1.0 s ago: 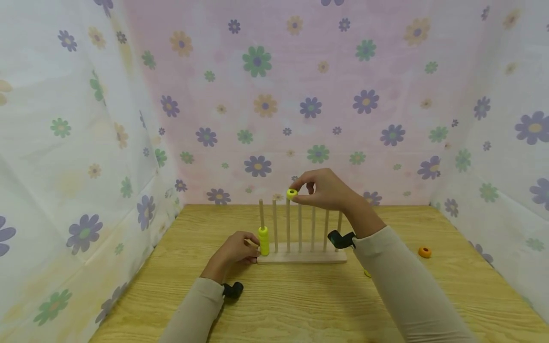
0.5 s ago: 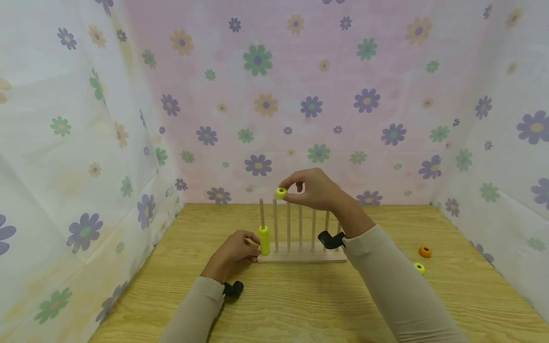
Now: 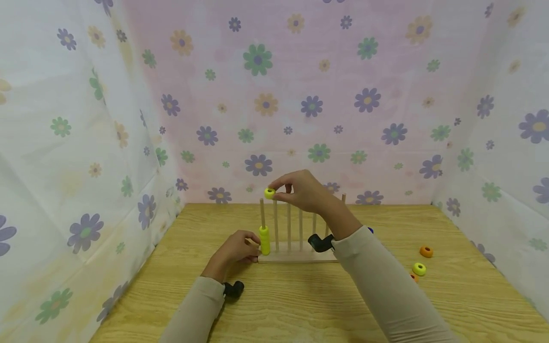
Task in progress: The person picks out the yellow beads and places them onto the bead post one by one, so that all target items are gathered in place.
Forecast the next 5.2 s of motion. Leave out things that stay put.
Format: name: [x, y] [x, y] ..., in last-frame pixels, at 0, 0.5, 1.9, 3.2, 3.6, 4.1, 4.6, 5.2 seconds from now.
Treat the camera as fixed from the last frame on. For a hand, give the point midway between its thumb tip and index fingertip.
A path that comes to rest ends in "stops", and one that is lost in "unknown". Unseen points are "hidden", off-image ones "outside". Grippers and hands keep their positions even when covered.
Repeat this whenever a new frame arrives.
yellow bead: [269, 193] [265, 195] [260, 196] [260, 201] [264, 225] stops
right hand: [275, 195] [270, 198] [266, 199] [267, 202] [269, 201] [278, 199] [292, 200] [313, 214]

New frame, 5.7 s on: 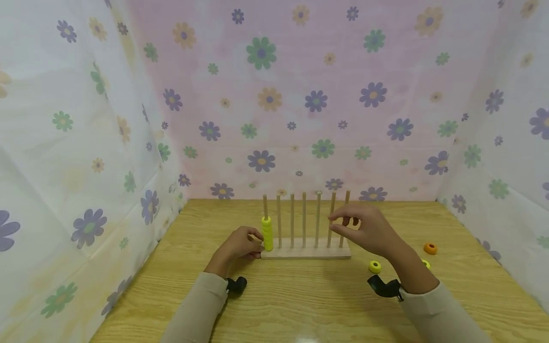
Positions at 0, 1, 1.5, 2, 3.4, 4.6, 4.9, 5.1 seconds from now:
yellow bead: [375, 267] [375, 267] [375, 267] [375, 267] [372, 257] [367, 248] [366, 243] [366, 239]
right hand: [336, 225] [369, 257] [375, 264] [377, 267] [376, 258] [372, 249] [371, 245] [371, 240]

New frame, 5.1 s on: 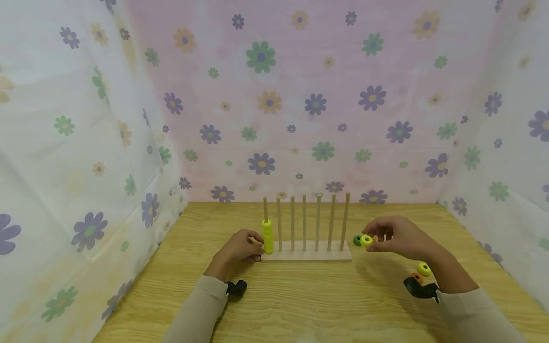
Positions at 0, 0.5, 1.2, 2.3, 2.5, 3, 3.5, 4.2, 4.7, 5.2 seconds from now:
yellow bead: [366, 241] [363, 226] [351, 212] [325, 201] [318, 199] [305, 198] [293, 195] [277, 192] [271, 196] [268, 195]
right hand: [371, 243] [367, 229] [357, 215] [330, 203] [322, 202] [309, 200] [298, 198] [283, 194] [276, 197] [274, 197]

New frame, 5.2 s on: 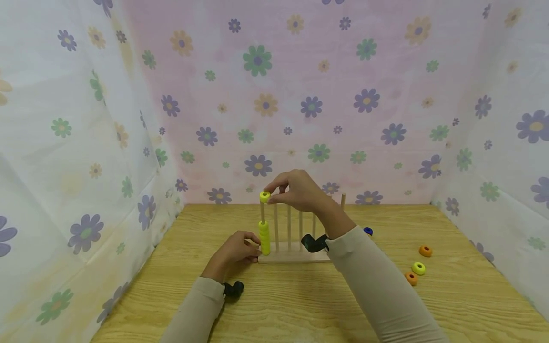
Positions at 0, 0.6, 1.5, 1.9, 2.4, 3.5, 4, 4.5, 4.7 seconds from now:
yellow bead: [265, 196] [262, 198] [259, 199] [258, 198] [259, 197] [263, 219] stops
right hand: [270, 198] [267, 198] [266, 199] [265, 199] [265, 199] [269, 198] [278, 198] [295, 199] [304, 199]

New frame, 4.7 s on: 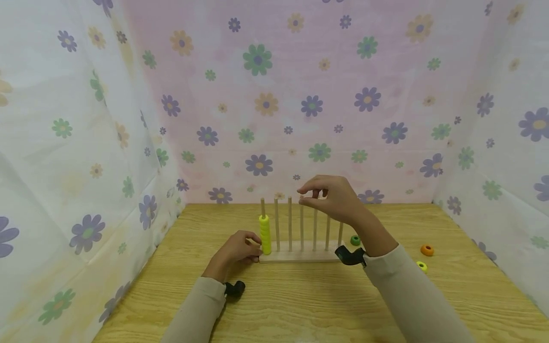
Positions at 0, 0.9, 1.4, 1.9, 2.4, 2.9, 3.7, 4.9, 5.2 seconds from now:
yellow bead: [422, 267] [422, 267] [422, 267] [422, 267] [422, 267] [422, 267] [419, 266] [398, 242] [390, 234]
right hand: [304, 199] [353, 221] [380, 234] [398, 245] [412, 253] [418, 259] [422, 266] [402, 243] [394, 235]

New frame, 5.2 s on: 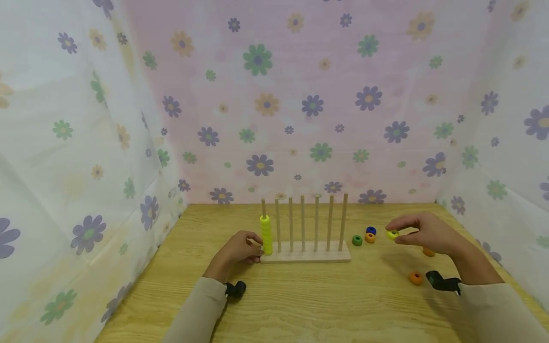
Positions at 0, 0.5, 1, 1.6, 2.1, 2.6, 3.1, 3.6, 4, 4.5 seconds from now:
yellow bead: [392, 234] [378, 220] [366, 211] [353, 203] [337, 198] [320, 195] [304, 194] [288, 195] [277, 195] [265, 198]
right hand: [397, 235] [383, 221] [371, 213] [360, 205] [345, 199] [327, 198] [311, 196] [294, 197] [283, 197] [271, 200]

